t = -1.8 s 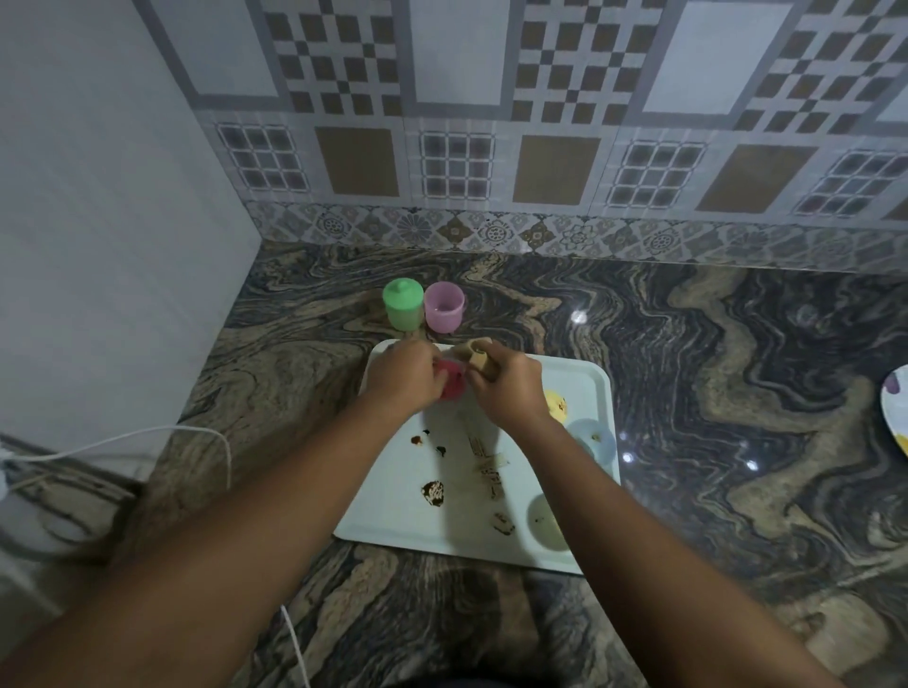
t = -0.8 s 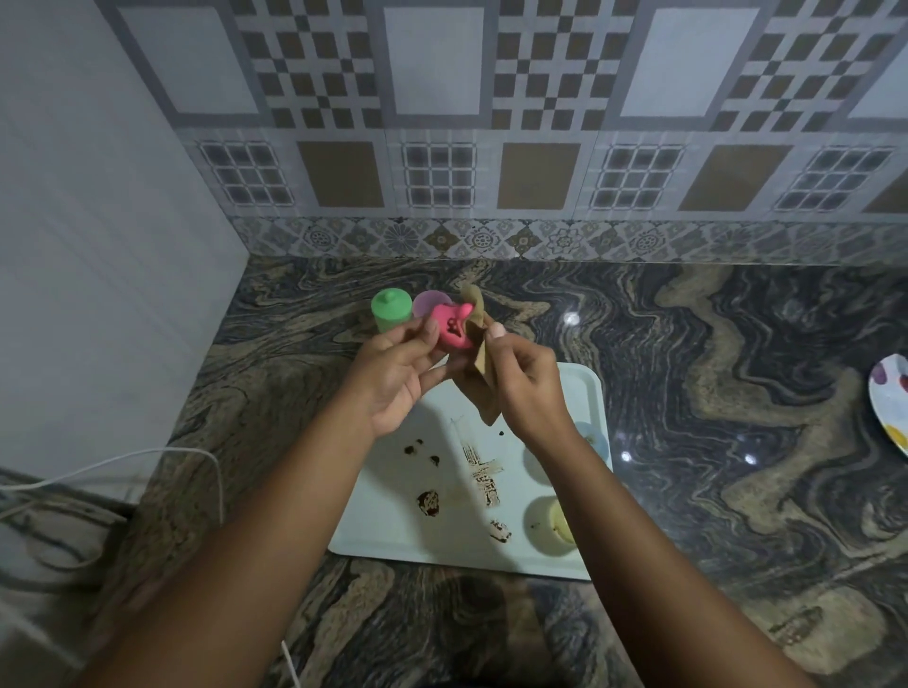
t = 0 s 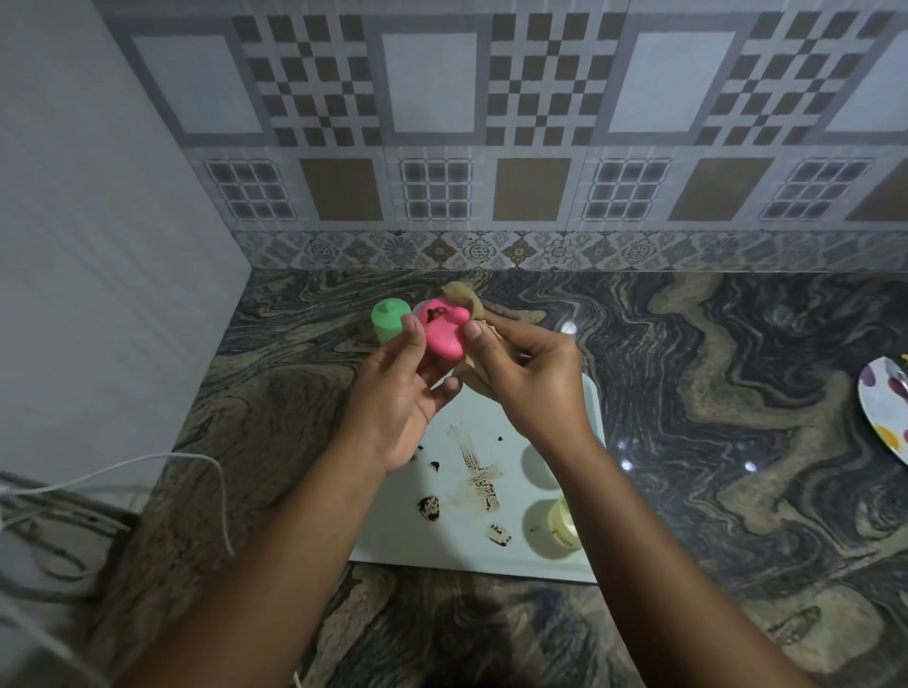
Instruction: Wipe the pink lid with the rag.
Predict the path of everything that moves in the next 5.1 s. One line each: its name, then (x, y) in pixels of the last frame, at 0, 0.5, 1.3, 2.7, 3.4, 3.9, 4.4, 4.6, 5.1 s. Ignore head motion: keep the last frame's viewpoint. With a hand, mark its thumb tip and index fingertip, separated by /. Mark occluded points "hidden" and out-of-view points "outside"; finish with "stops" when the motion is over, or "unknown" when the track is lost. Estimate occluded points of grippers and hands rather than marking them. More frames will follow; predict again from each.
pink lid: (445, 329) (440, 342) (437, 331) (448, 347) (453, 351) (455, 350) (478, 352) (449, 323) (445, 341)
tan rag: (471, 326) (466, 347) (473, 335) (486, 342) (494, 332) (497, 341) (511, 329) (513, 319) (494, 319)
left hand: (418, 314)/(457, 313) (422, 327)/(454, 327) (438, 350)/(464, 336) (418, 334)/(464, 333) (441, 349)/(471, 335) (420, 333)/(461, 334) (470, 343)/(485, 328) (417, 340)/(434, 330) (416, 338)/(455, 329)
right hand: (469, 325)/(465, 310) (482, 342)/(457, 335) (484, 338)/(474, 330) (488, 337)/(485, 319) (493, 331)/(493, 316) (498, 330)/(494, 313) (499, 337)/(500, 317) (518, 314)/(517, 298) (492, 325)/(497, 302)

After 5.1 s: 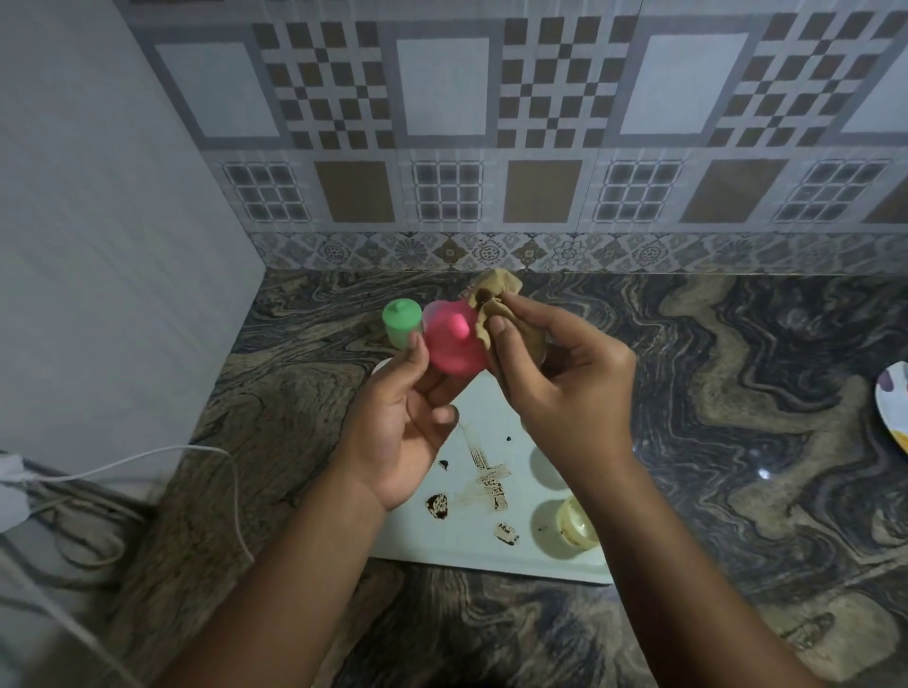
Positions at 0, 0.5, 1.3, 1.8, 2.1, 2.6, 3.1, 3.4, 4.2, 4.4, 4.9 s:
pink lid: (455, 339) (452, 333) (444, 329) (444, 319) (445, 328) (446, 327) (445, 320) (450, 335) (450, 349) (460, 349) (442, 343)
tan rag: (504, 318) (503, 317) (499, 331) (499, 331) (497, 337) (497, 337) (499, 334) (499, 337) (494, 344) (492, 342) (497, 310)
left hand: (427, 335)/(465, 327) (444, 347)/(468, 335) (425, 326)/(462, 312) (437, 334)/(466, 310) (419, 317)/(462, 310) (416, 319)/(463, 313) (433, 330)/(467, 315) (421, 319)/(466, 315) (434, 340)/(449, 321) (449, 352)/(452, 316) (428, 334)/(429, 325)
right hand: (501, 323)/(507, 301) (493, 326)/(494, 301) (474, 323)/(483, 303) (485, 316)/(491, 299) (483, 322)/(488, 298) (487, 323)/(486, 299) (493, 325)/(494, 300) (493, 319)/(487, 302) (484, 333)/(489, 308) (499, 328)/(500, 298) (508, 323)/(521, 280)

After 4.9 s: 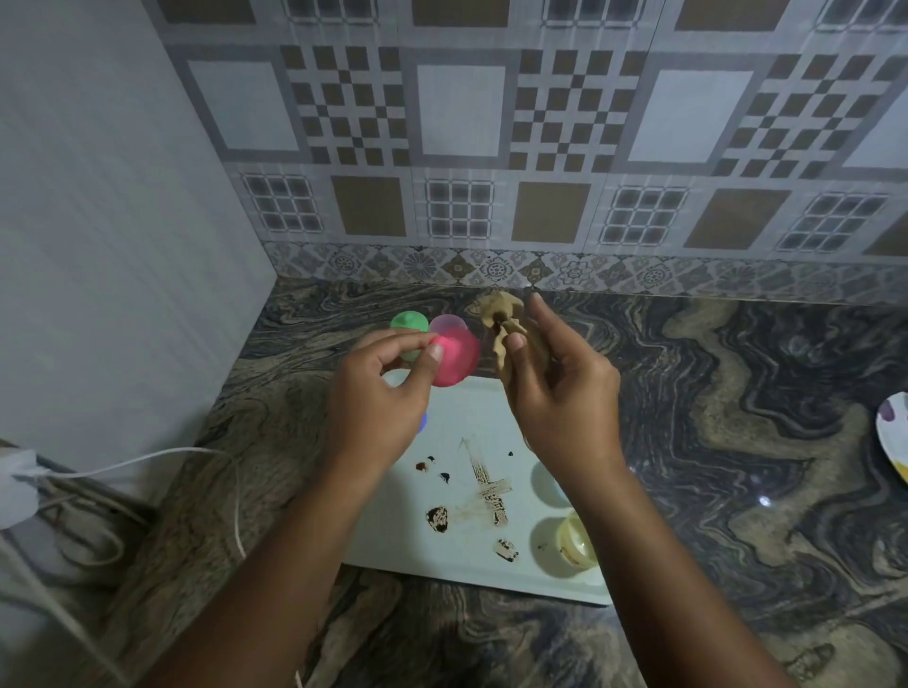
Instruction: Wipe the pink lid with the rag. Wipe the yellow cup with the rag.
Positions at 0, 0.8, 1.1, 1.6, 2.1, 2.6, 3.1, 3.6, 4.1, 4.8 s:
pink lid: (453, 356) (445, 322) (457, 323) (461, 325) (459, 330) (459, 330) (459, 330) (459, 330) hidden hidden
tan rag: (506, 326) (481, 311) (487, 316) (498, 318) (507, 321) (613, 440) (632, 517) (570, 463) (538, 427) (549, 395)
translucent yellow cup: (576, 542) (576, 542) (576, 542) (576, 542) (576, 542) (576, 542) (596, 545) (529, 450) (495, 395) (500, 389)
left hand: (438, 346)/(439, 338) (441, 322)/(441, 318) (451, 321)/(447, 319) (457, 338)/(457, 319) (481, 311)/(479, 283) (557, 449)/(577, 434) (578, 554)/(578, 550) (521, 402)/(531, 406) (474, 361)/(481, 336) (492, 336)/(497, 329)
right hand: (516, 339)/(531, 298) (490, 324)/(485, 321) (493, 319)/(488, 327) (506, 318)/(498, 330) (521, 320)/(519, 306) (630, 451)/(626, 425) (647, 526)/(640, 502) (585, 467)/(583, 415) (565, 411)/(547, 372) (489, 463)/(561, 351)

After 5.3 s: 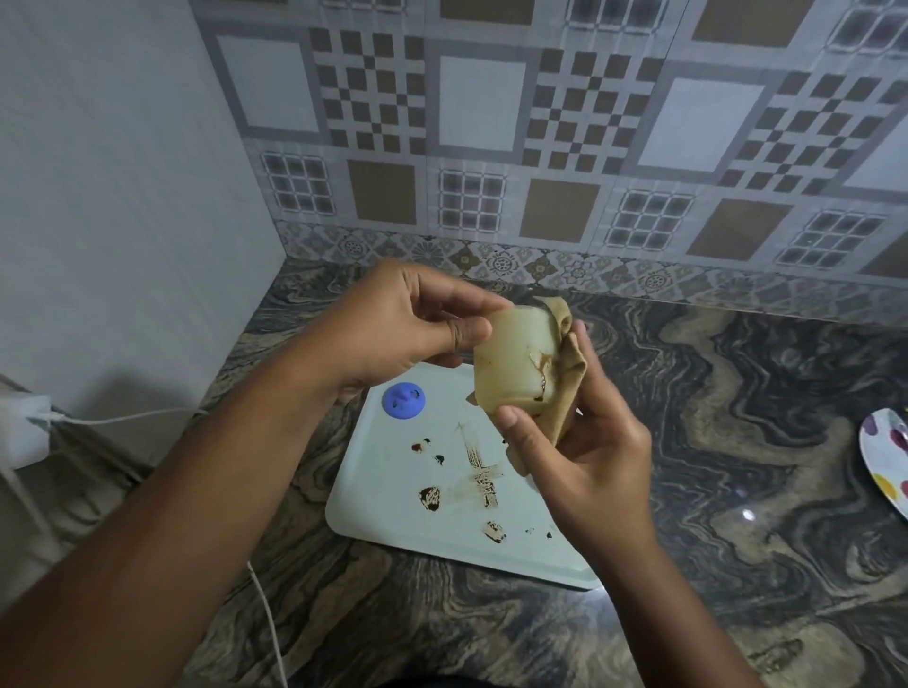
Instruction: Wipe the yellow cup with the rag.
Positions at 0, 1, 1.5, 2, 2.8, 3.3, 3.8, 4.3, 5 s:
tan rag: (563, 376) (602, 352) (601, 353) (617, 348) (592, 340) (593, 348) (606, 343) (566, 315) (591, 314)
translucent yellow cup: (515, 359) (546, 344) (549, 345) (561, 338) (539, 338) (540, 341) (553, 331) (523, 325) (531, 312)
left hand: (492, 331)/(509, 302) (525, 302)/(535, 288) (531, 318)/(544, 301) (533, 315)/(536, 300) (535, 296)/(541, 291) (523, 301)/(530, 302) (547, 294)/(549, 296) (528, 282)/(531, 287) (514, 278)/(526, 276)
right hand: (504, 425)/(569, 333) (514, 393)/(575, 342) (517, 397)/(622, 317) (526, 386)/(636, 316) (511, 389)/(615, 311) (511, 398)/(616, 319) (525, 387)/(619, 309) (557, 355)/(593, 304) (582, 334)/(613, 286)

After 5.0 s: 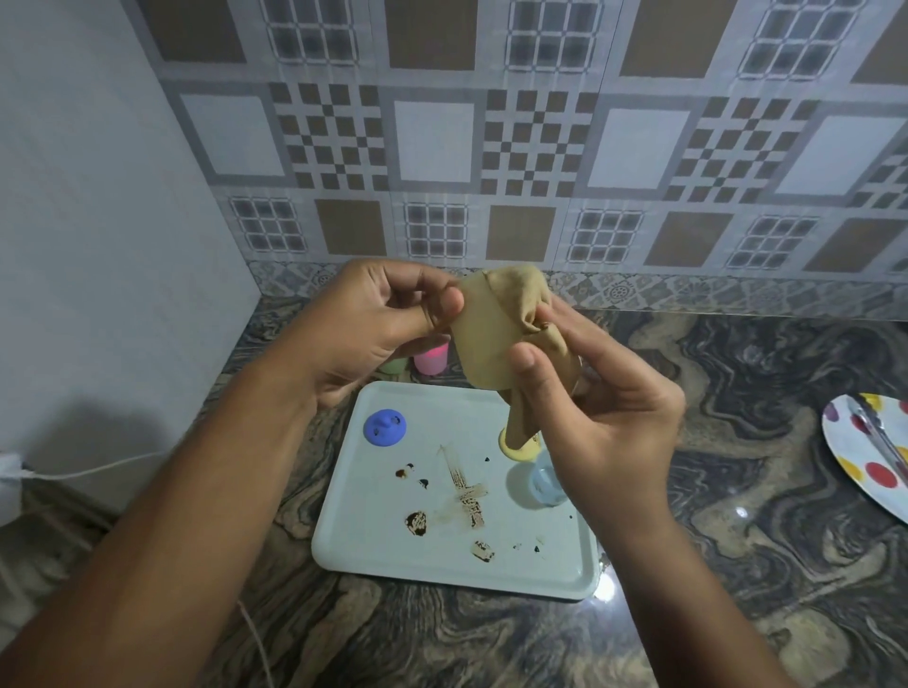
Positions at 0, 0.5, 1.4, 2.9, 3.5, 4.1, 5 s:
tan rag: (533, 332) (535, 353) (509, 350) (494, 334) (517, 338) (520, 349) (524, 342)
translucent yellow cup: (485, 333) (483, 332) (469, 332) (458, 341) (473, 326) (478, 335) (480, 326)
left hand: (464, 304)/(477, 301) (454, 301)/(467, 293) (452, 300)/(466, 288) (467, 298)/(478, 271) (455, 292)/(468, 272) (455, 298)/(469, 284) (463, 298)/(476, 277)
right hand: (528, 350)/(550, 305) (539, 343)/(532, 311) (504, 379)/(515, 323) (472, 387)/(511, 309) (484, 385)/(533, 295) (478, 383)/(530, 303) (478, 380)/(545, 294)

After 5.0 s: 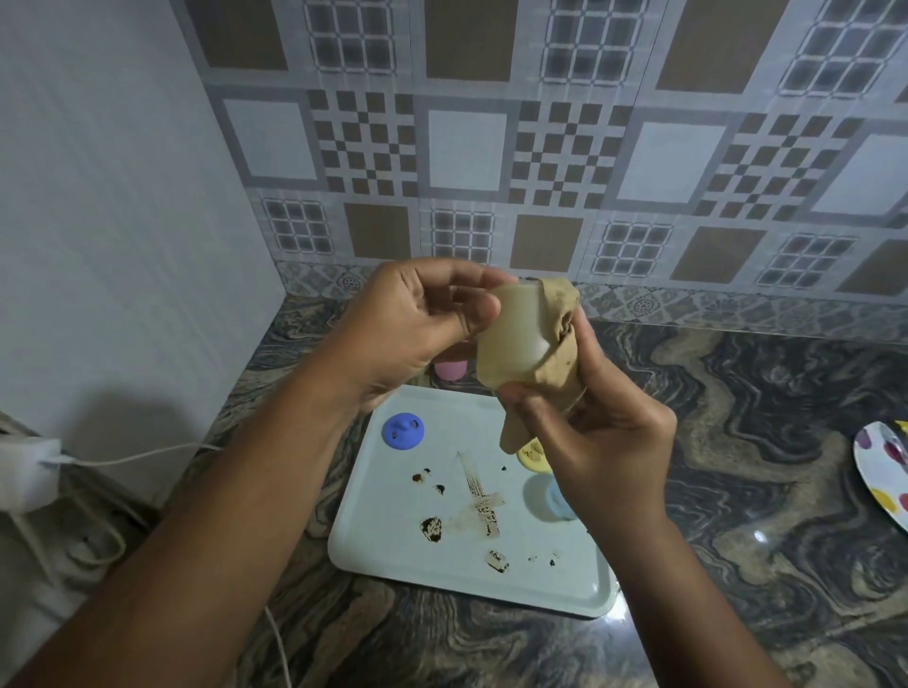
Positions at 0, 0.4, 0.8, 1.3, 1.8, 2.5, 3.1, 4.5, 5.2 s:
tan rag: (556, 355) (575, 354) (581, 353) (571, 352) (548, 364) (572, 374) (581, 373) (564, 371) (539, 391)
translucent yellow cup: (514, 336) (529, 330) (532, 331) (523, 332) (506, 344) (532, 356) (537, 354) (524, 359) (469, 330)
left hand: (499, 308)/(511, 288) (495, 301)/(514, 284) (495, 287)/(516, 279) (488, 299)/(509, 297) (500, 296)/(510, 292) (523, 316)/(524, 311) (518, 326)/(519, 324) (512, 332)/(518, 323) (453, 326)/(456, 318)
right hand: (508, 390)/(579, 308) (517, 392)/(598, 311) (523, 393)/(602, 309) (508, 396)/(591, 308) (503, 406)/(568, 324) (519, 409)/(592, 329) (513, 411)/(586, 328) (505, 405)/(573, 323) (564, 361)/(557, 344)

